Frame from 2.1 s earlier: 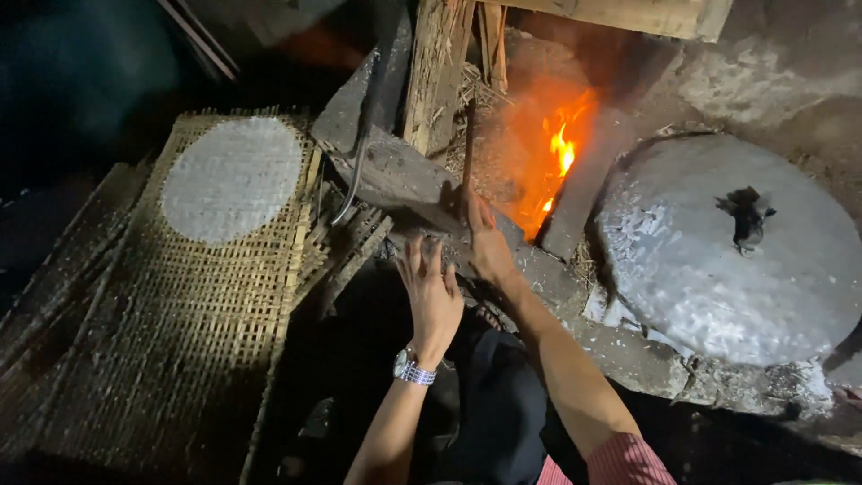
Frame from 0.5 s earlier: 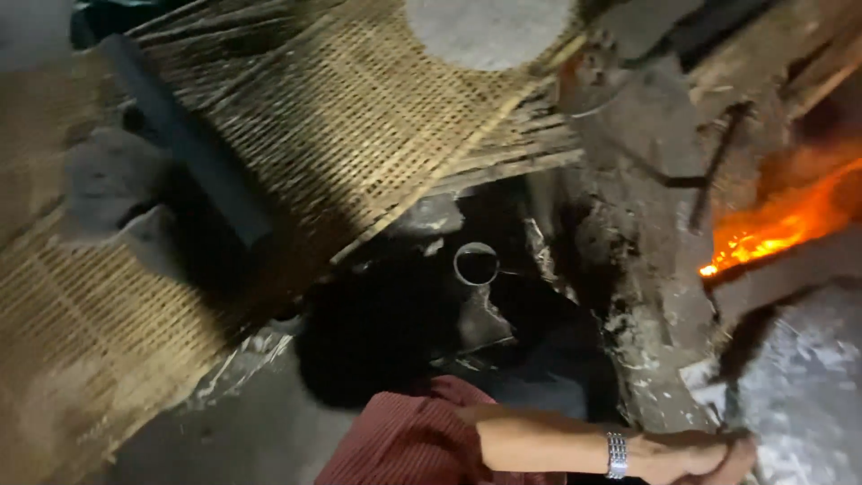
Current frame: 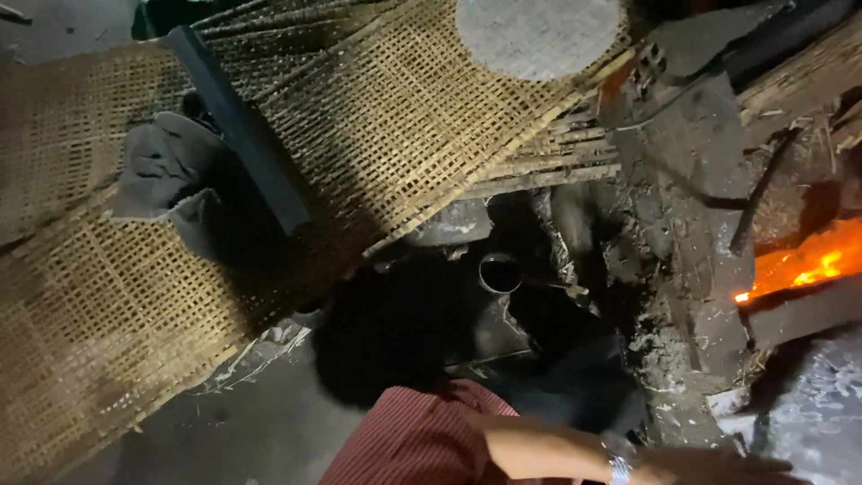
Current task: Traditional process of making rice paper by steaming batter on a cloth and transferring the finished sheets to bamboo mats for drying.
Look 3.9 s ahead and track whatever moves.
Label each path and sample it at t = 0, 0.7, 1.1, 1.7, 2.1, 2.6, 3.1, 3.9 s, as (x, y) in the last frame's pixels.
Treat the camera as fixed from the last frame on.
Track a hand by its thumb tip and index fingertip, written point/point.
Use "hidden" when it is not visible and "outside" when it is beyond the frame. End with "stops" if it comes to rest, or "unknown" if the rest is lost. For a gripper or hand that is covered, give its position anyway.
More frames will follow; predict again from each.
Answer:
round metal steamer lid: (818, 411) (818, 411) (818, 411) (818, 411) (818, 411) (818, 411) (818, 411) outside
left hand: outside/(791, 479) outside (685, 421)/(697, 395) (677, 357)/(740, 300) (671, 333)/(747, 277) (682, 331)/(747, 277) (680, 333)/(747, 274) (689, 288)/(739, 274)

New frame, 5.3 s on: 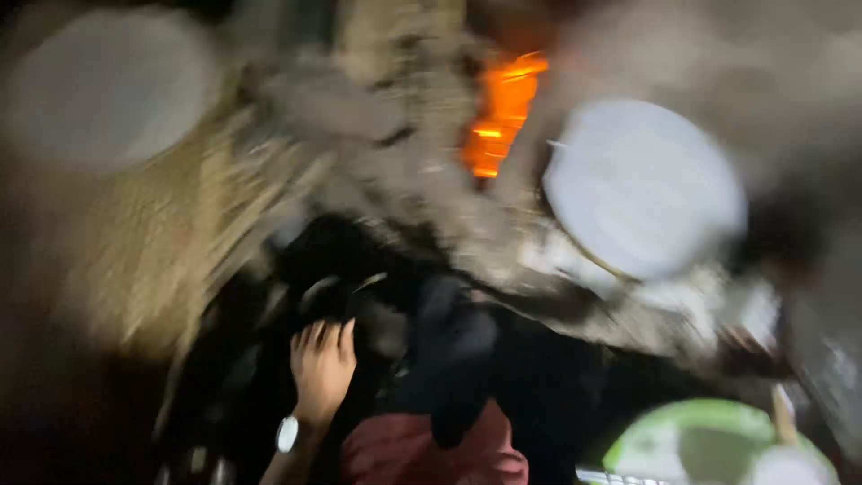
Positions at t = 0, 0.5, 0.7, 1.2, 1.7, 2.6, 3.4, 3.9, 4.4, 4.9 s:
shiny metal rolling tube: hidden outside outside (393, 241) (513, 282) (311, 283) (766, 312) (794, 308) (769, 300) (711, 259)
thin bamboo stick: hidden hidden hidden hidden hidden hidden (447, 275) (511, 258) (517, 263) (542, 270)
left hand: (349, 324)/(338, 336) (21, 451)/outside (33, 437)/outside (334, 395)/(286, 349) (314, 264)/(324, 252) unknown

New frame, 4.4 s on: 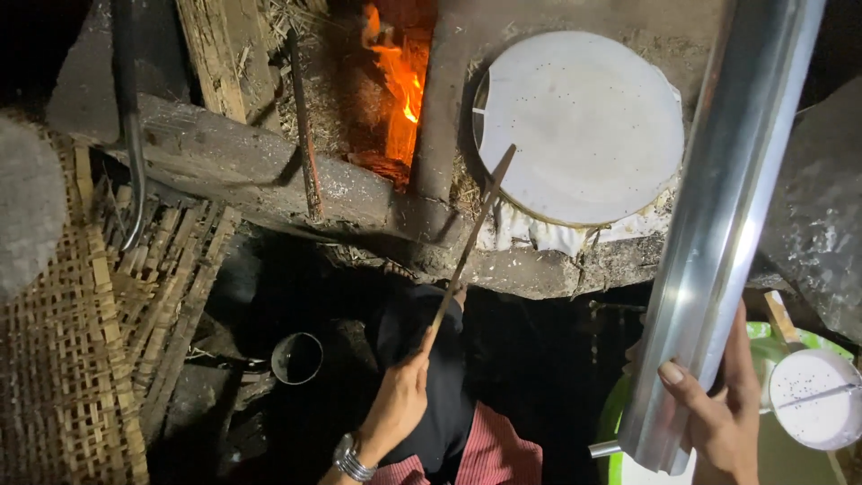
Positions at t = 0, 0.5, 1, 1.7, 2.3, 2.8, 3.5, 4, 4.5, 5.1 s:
shiny metal rolling tube: (721, 229) (652, 197) (571, 134) (606, 150) (625, 166) (643, 182) (347, 211) (338, 238) (366, 219) (380, 216)
thin bamboo stick: (466, 256) (496, 251) (525, 165) (576, 194) (209, 484) hidden hidden hidden hidden hidden
long-handled metal ladle: (781, 406) (781, 406) (781, 406) (781, 406) (781, 406) (781, 406) (781, 406) (760, 419) (745, 384) (628, 224)
round rice paper sheet: (582, 127) (582, 127) (582, 127) (618, 101) (627, 96) (635, 91) (331, 84) (358, 136) (362, 108) (382, 108)
left hand: (424, 368)/(432, 324) (478, 316)/(486, 321) (506, 229)/(510, 223) (507, 259)/(515, 241) outside (283, 393)/(281, 399) (400, 413)/(316, 308) (356, 372)/(354, 344) (397, 393)/(326, 290) (413, 381)/(336, 272)
right hand: (666, 363)/(731, 284) (617, 325)/(674, 263) (538, 187)/(578, 158) (628, 190)/(588, 182) unknown

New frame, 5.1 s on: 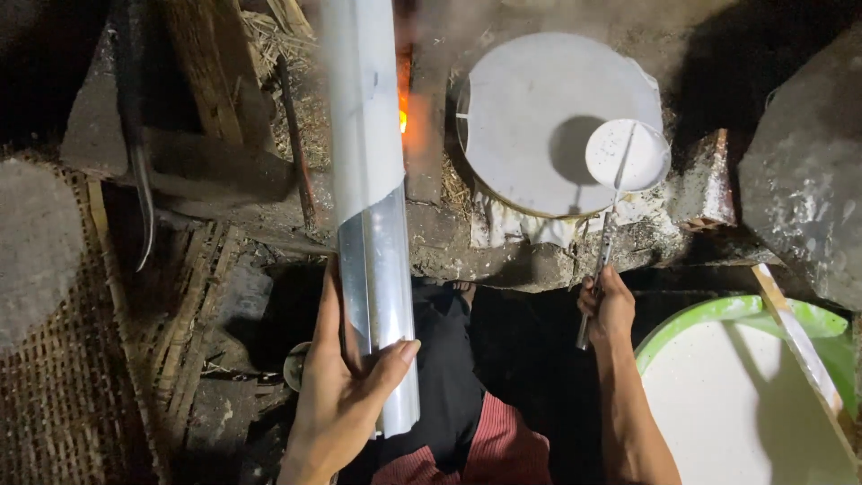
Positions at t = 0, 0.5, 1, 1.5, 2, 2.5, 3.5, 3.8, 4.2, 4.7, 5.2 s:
shiny metal rolling tube: (369, 202) (382, 191) (395, 181) (399, 175) (398, 171) (398, 169) (407, 166) (419, 172) (424, 176) (430, 171) (441, 173)
long-handled metal ladle: (613, 205) (632, 178) (581, 153) (571, 164) (574, 154) (547, 192) (532, 142) (523, 174) (565, 203) (609, 152) (552, 120)
round rice paper sheet: (364, 108) (376, 99) (392, 84) (399, 72) (398, 76) (400, 74) (407, 74) (423, 78) (431, 81) (436, 78) (446, 81)
left hand: (408, 344)/(334, 256) (421, 327)/(344, 245) (433, 316)/(357, 234) (434, 309)/(361, 228) (433, 299)/(360, 221) (432, 301)/(360, 224) (440, 287)/(369, 211) (451, 297)/(382, 216) (453, 308)/(387, 228) (459, 300)/(388, 223) (467, 299)/(396, 220)
right hand: (605, 268)/(599, 273) (632, 238)/(628, 230) (592, 218)/(600, 200) (562, 220)/(570, 208) (565, 207)/(573, 196) (544, 251)/(549, 235) (540, 194)/(542, 182) (529, 229)/(533, 217) (562, 263)/(567, 246) (608, 206)/(611, 194) (561, 169)/(561, 158)

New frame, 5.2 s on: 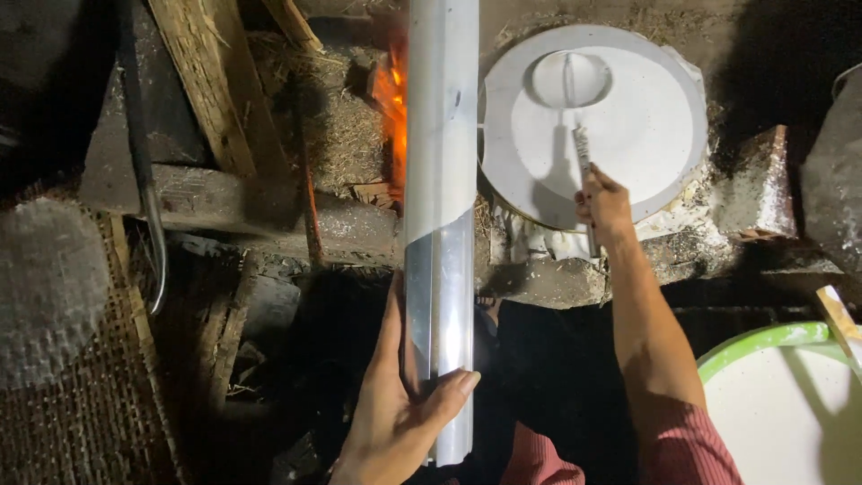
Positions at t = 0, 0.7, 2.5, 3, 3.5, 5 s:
round metal steamer lid: (835, 175) (835, 175) (770, 96) (605, 131) (511, 187) hidden
shiny metal rolling tube: (440, 222) (464, 230) (334, 268) (171, 392) outside outside
long-handled metal ladle: (578, 124) (600, 203) hidden hidden hidden hidden
round rice paper sheet: (442, 121) (484, 147) (12, 278) outside outside outside
left hand: (470, 372)/(395, 272) (492, 399)/(417, 288) (364, 481)/(310, 313) unknown
right hand: (589, 181)/(588, 167) (609, 266)/(614, 250) (788, 71)/(817, 91) (637, 122)/(647, 125) (519, 162)/(524, 171) (120, 465)/(136, 472)

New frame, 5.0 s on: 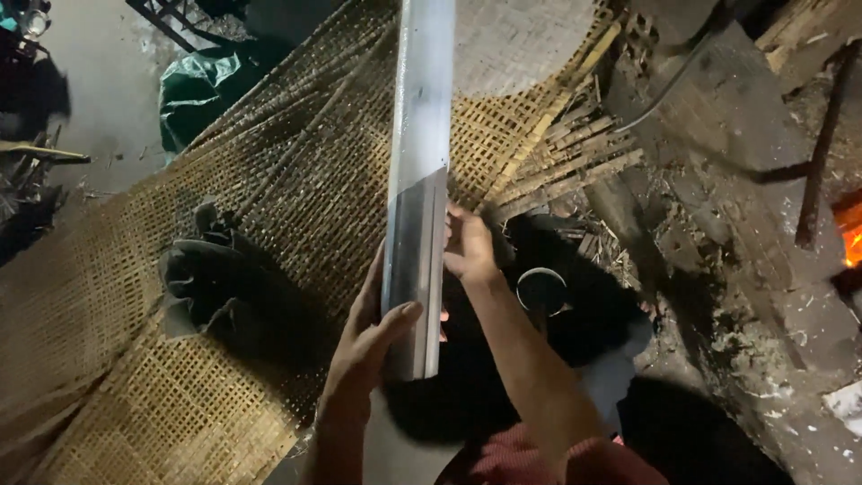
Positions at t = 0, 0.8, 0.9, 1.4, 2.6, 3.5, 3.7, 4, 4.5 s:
shiny metal rolling tube: (419, 175) (422, 140) (420, 146) (408, 186) (313, 205) (337, 198) (472, 151) (592, 189) (631, 209)
round rice paper sheet: (423, 88) (434, 90) (432, 97) (422, 144) (360, 181) (360, 181) (360, 181) (360, 181) (351, 78)
round rice paper sheet: (519, 38) (519, 38) (519, 38) (519, 38) (519, 38) (519, 38) (519, 38) (519, 38) outside
woven bamboo drying mat: (330, 256) (330, 256) (330, 256) (330, 256) (330, 256) (330, 256) (330, 256) (233, 345) (171, 333)
dark grey cloth: (209, 283) (209, 283) (209, 283) (209, 283) (209, 283) (209, 283) (209, 283) (209, 283) (208, 234)
left hand: (415, 303)/(392, 241) (427, 240)/(399, 192) (427, 239)/(396, 197) (426, 269)/(400, 244) (318, 282)/(318, 279) (372, 318)/(381, 304) (430, 330)/(439, 312) (362, 384)/(339, 374) (338, 337)/(301, 318)
right hand: (446, 202)/(448, 216) (476, 155)/(483, 158) (479, 163)/(486, 165) (485, 212)/(493, 196) (412, 268)/(395, 243) (438, 271)/(444, 250) (485, 262)/(493, 251) (590, 302)/(598, 284) (594, 349)/(602, 299)

